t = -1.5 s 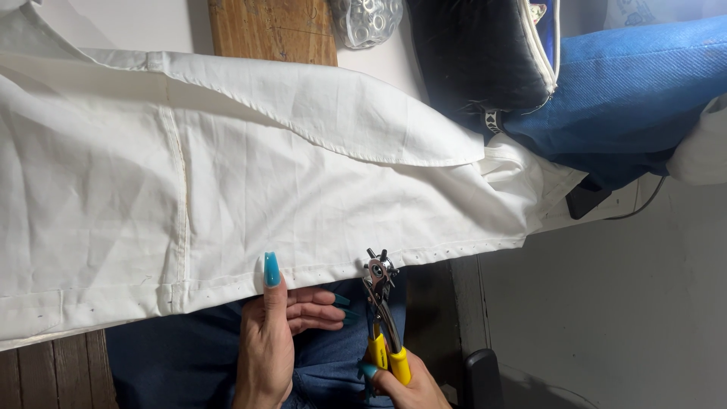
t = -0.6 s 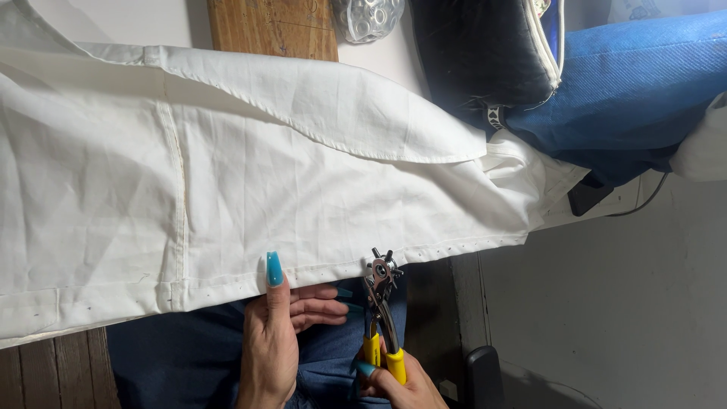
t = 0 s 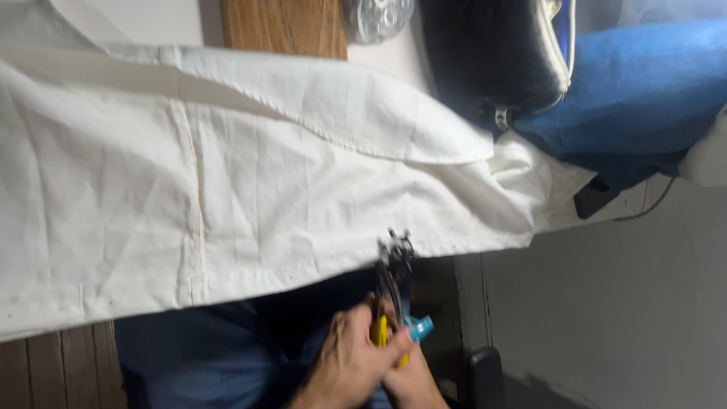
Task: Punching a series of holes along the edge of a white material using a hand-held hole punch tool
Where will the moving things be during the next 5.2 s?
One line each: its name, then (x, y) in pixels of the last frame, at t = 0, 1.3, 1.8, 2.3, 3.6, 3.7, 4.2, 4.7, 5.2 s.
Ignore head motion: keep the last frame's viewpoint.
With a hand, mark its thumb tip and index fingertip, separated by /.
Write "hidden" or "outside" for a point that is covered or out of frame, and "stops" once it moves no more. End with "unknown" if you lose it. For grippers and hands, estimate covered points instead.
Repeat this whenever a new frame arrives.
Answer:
rotary hole punch with yellow handles: (389, 295) (373, 315) (374, 314) (375, 312) (366, 314) (360, 315) stops
white shirt: (256, 182) (247, 189) (247, 188) (250, 186) (243, 188) stops
left hand: (413, 332)/(387, 332) (297, 279)/(337, 304) (296, 277)/(339, 303) (300, 281)/(340, 301) (295, 281)/(337, 294) (293, 281)/(336, 293) (289, 280)/(336, 293) (289, 278)/(333, 293) (287, 277)/(336, 288)
right hand: (357, 361)/(363, 346) (366, 377)/(347, 358) (366, 376)/(353, 362) (368, 370)/(365, 362) (349, 389)/(338, 363) (343, 386)/(334, 364) (352, 384)/(334, 366) (352, 383)/(335, 367) (354, 378)/(339, 359)

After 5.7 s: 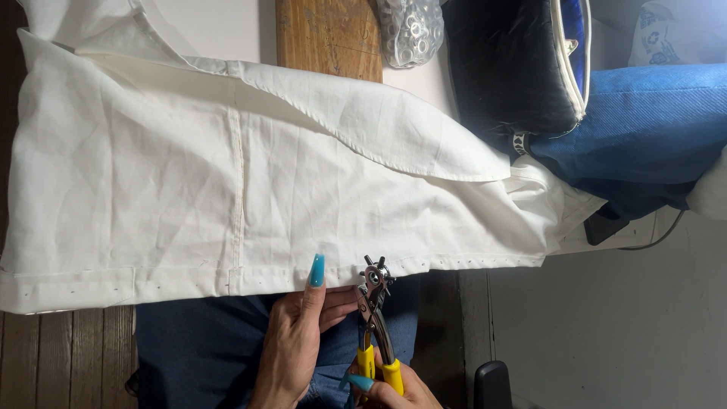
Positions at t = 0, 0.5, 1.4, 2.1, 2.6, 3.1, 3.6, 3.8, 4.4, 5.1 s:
rotary hole punch with yellow handles: (375, 319) (371, 311) (370, 317) (356, 321) (355, 323) (356, 321) (358, 321) (357, 321) (354, 321) (363, 322)
left hand: (320, 273)/(358, 286) (407, 354)/(379, 339) (294, 279)/(335, 290) (289, 278)/(333, 292) (286, 276)/(335, 292) (288, 280)/(333, 291) (289, 276)/(336, 290) (288, 278)/(336, 291) (381, 366)/(359, 326) (365, 357)/(338, 343)
right hand: (360, 380)/(348, 368) (354, 375)/(348, 360) (350, 395)/(336, 358) (340, 393)/(329, 370) (342, 390)/(328, 372) (344, 390)/(329, 373) (346, 388)/(336, 370) (342, 388)/(333, 373) (343, 379)/(341, 365) (348, 399)/(330, 370)

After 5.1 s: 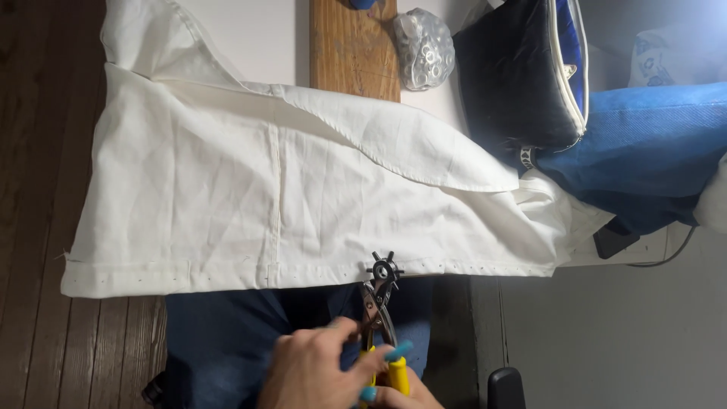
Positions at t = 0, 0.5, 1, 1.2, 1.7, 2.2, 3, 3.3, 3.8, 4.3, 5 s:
rotary hole punch with yellow handles: (381, 315) (577, 350) (477, 354) (462, 363) (425, 344) (558, 335) (594, 168) (608, 290) (415, 327) (404, 308) (396, 308)
white shirt: (310, 193) (310, 193) (310, 193) (310, 193) (310, 193) (310, 193) (328, 183) (337, 186) (323, 185) stops
left hand: (385, 342)/(359, 330) (356, 344)/(362, 288) (496, 393)/(466, 344) (489, 381)/(487, 364) (444, 367)/(418, 364) (446, 298)/(450, 273) (341, 222)/(334, 177) (366, 242)/(360, 217) (345, 259)/(354, 246) (326, 260)/(344, 240) (325, 256)/(341, 239)
right hand: (366, 389)/(349, 363) (465, 399)/(452, 351) outside/(422, 391) outside/(411, 407) (431, 403)/(399, 380) (511, 376)/(475, 332) (556, 210)/(537, 177) (569, 330)/(527, 291) (426, 384)/(393, 361) (403, 365)/(380, 338) (391, 361)/(372, 334)

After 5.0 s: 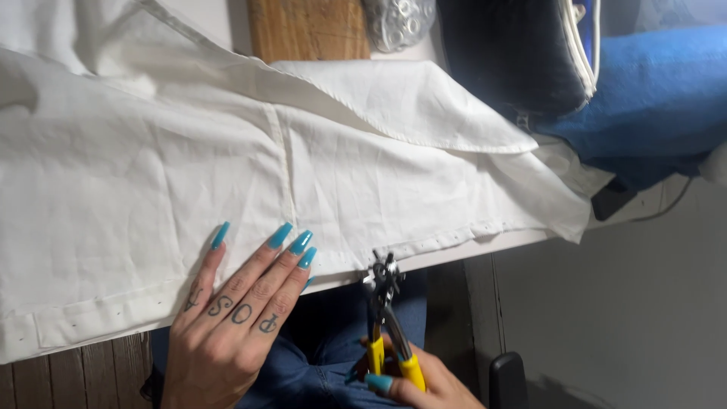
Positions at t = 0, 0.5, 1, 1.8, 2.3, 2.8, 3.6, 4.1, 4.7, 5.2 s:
rotary hole punch with yellow handles: (385, 315) (386, 305) (385, 304) (385, 305) (379, 306) (383, 301) (407, 296) (416, 286) stops
white shirt: (290, 180) (289, 176) (287, 177) (289, 176) (284, 183) (284, 183) (248, 172) (264, 169) stops
left hand: (287, 292)/(307, 265) (288, 297)/(313, 267) (284, 302)/(312, 268) (288, 314)/(309, 285) (404, 341)/(376, 342) (407, 337)/(386, 334) (347, 231)/(373, 189) (374, 229)/(401, 187) (376, 262)/(396, 188) (378, 263)/(397, 189)
right hand: (382, 379)/(361, 344) (379, 367)/(368, 341) (378, 366)/(366, 358) (372, 362)/(371, 359) unknown

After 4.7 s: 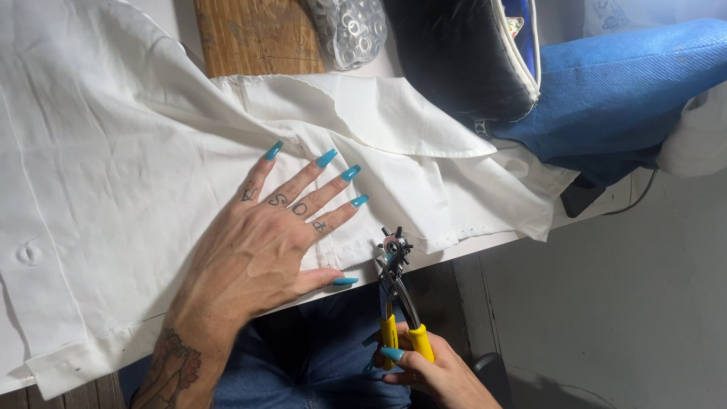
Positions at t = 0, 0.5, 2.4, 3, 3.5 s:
rotary hole punch with yellow handles: (395, 291) (394, 293) (389, 300) (383, 303) (380, 304)
right hand: (399, 349)/(385, 332) (395, 350)/(387, 337) (376, 373)/(362, 354) (382, 374)/(365, 359) (384, 367)/(363, 358)

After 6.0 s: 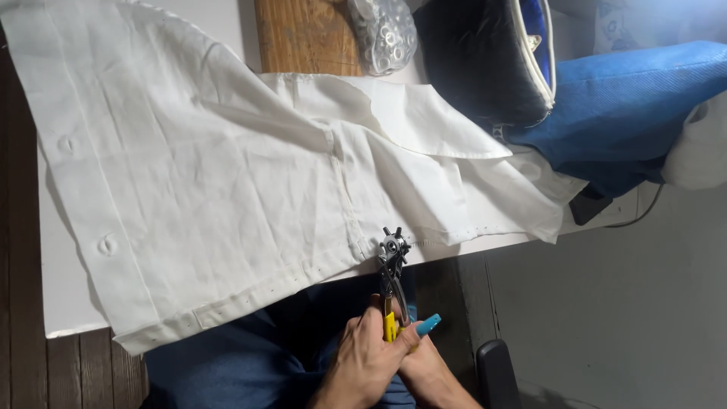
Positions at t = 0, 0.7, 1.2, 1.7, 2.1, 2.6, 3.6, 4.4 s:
rotary hole punch with yellow handles: (392, 287) (383, 301) (370, 309) (373, 309) (373, 308) (374, 311) (362, 307) (371, 316)
left hand: (417, 326)/(387, 334) (269, 295)/(280, 254) (251, 303)/(275, 260) (256, 303)/(276, 261) (255, 305)/(277, 264) (253, 308)/(275, 267) (390, 356)/(329, 300) (400, 367)/(371, 361)

